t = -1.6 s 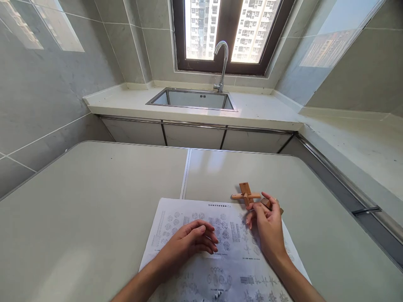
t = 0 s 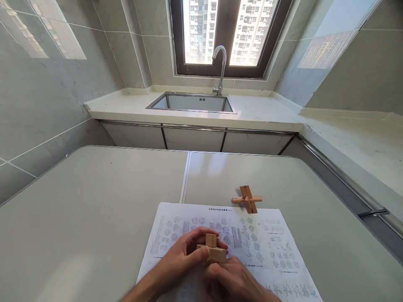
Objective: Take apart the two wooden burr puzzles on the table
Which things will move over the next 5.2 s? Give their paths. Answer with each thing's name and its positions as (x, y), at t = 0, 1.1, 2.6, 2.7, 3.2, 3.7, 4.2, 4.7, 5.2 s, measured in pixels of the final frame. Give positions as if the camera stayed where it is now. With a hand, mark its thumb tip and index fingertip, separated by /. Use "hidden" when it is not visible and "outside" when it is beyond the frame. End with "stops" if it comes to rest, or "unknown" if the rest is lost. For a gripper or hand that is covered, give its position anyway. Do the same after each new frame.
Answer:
light wooden burr puzzle: (212, 250) (207, 237) (216, 267) (216, 265) (211, 247) (213, 248) (213, 249) (215, 245) (215, 242)
left hand: (212, 252)/(219, 239) (213, 259)/(207, 217) outside/(217, 232) outside/(217, 234) (224, 276)/(212, 225) (225, 278)/(215, 230) (228, 279)/(216, 232) (226, 273)/(219, 226) (213, 243)/(217, 234)
right hand: (211, 285)/(207, 291) (215, 248)/(212, 244) (216, 283)/(215, 291) (213, 283)/(213, 286) (213, 257)/(210, 258) (212, 257)/(209, 259) (212, 257)/(209, 260) (210, 260)/(212, 231) (213, 263)/(210, 228)

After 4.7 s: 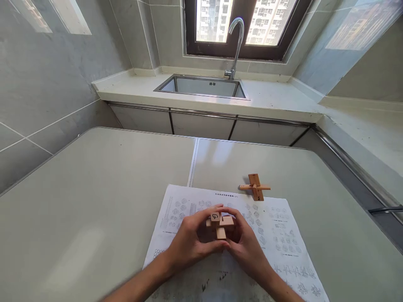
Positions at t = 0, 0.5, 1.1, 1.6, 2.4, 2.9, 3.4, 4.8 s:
light wooden burr puzzle: (220, 224) (220, 221) (209, 214) (210, 211) (212, 219) (214, 219) stops
left hand: (229, 248)/(224, 207) (219, 221)/(222, 214) (201, 201)/(206, 204) (208, 207)/(205, 191) (218, 230)/(218, 201) (221, 245)/(219, 208) (220, 243)/(218, 208) (213, 229)/(219, 208)
right hand: (215, 236)/(217, 212) (218, 238)/(215, 209) (215, 239)/(216, 214) (217, 229)/(219, 205) (221, 228)/(217, 220) (225, 226)/(220, 220) (227, 225)/(222, 221) (220, 233)/(217, 226)

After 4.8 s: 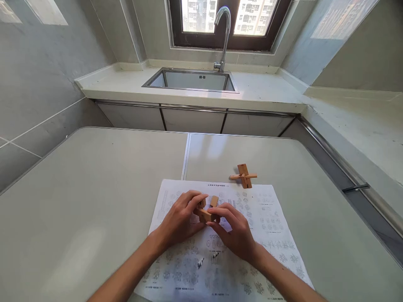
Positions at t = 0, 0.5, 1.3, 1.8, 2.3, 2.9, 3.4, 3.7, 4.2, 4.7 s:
light wooden burr puzzle: (207, 210) (207, 210) (210, 205) (211, 207) (208, 209) (210, 208) (210, 207) (209, 206) (203, 208) (196, 202)
left hand: (206, 217)/(210, 198) (201, 217)/(210, 198) (206, 215)/(203, 193) (208, 219)/(204, 196) (205, 219)/(206, 194) (209, 225)/(213, 195) (210, 226)/(214, 197) (210, 225)/(214, 195) (210, 222)/(214, 194) (203, 209)/(204, 190)
right hand: (211, 220)/(208, 213) (209, 223)/(205, 216) (225, 205)/(223, 201) (229, 196)/(220, 200) (221, 203)/(212, 203) (224, 197)/(216, 202) (223, 197)/(218, 197) (221, 199)/(215, 194) (216, 208)/(207, 194) (216, 207)/(210, 197)

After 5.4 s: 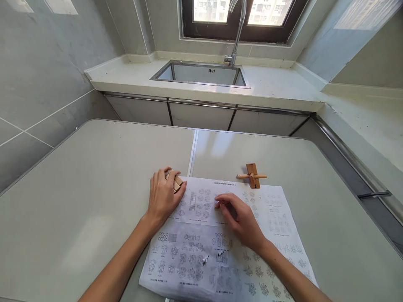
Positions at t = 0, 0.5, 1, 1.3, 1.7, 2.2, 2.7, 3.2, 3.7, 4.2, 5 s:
left hand: (184, 181)/(179, 173) (208, 208)/(217, 199) (212, 212)/(221, 198) stops

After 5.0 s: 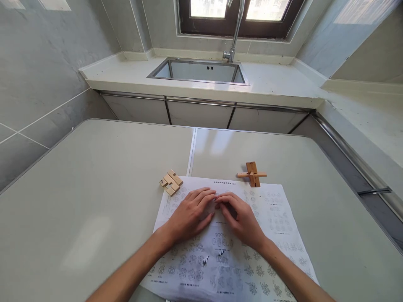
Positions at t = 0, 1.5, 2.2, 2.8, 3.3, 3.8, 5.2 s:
reddish-brown wooden cross puzzle: (253, 174) (251, 172) (227, 201) (213, 216) (214, 211) (213, 210) (214, 213)
left hand: (213, 212)/(221, 198) (212, 214)/(221, 200) (219, 225)/(216, 190) (220, 246)/(220, 196) (217, 232)/(218, 195) (217, 229)/(216, 193) (217, 228)/(216, 196)
right hand: (222, 205)/(215, 205) (243, 186)/(247, 170) (247, 203)/(243, 214) (226, 219)/(224, 217) (223, 208)/(218, 204) (224, 204)/(221, 203) (223, 207)/(212, 200)

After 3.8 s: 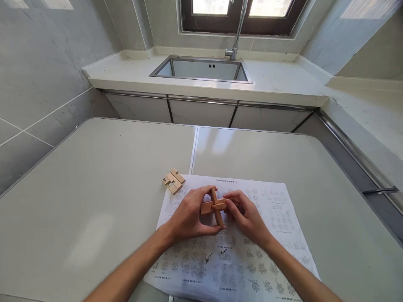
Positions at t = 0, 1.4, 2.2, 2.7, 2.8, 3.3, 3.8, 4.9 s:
reddish-brown wooden cross puzzle: (215, 207) (217, 210) (217, 215) (216, 214) (215, 213) (210, 203) (205, 192) (215, 207)
notched reddish-brown wooden slat: hidden hidden hidden hidden hidden (235, 192) (229, 192) (224, 203)
left hand: (219, 227)/(218, 191) (219, 225)/(218, 193) (221, 228)/(224, 197) (220, 231)/(219, 191) (220, 229)/(219, 190) (220, 222)/(211, 182) (203, 188)/(212, 184) (204, 203)/(226, 197)
right hand: (226, 201)/(224, 201) (225, 205)/(214, 198) (228, 207)/(223, 206) (227, 210)/(220, 210) (228, 209)/(220, 210) (241, 196)/(232, 194) (233, 195)/(230, 194) (224, 211)/(215, 199)

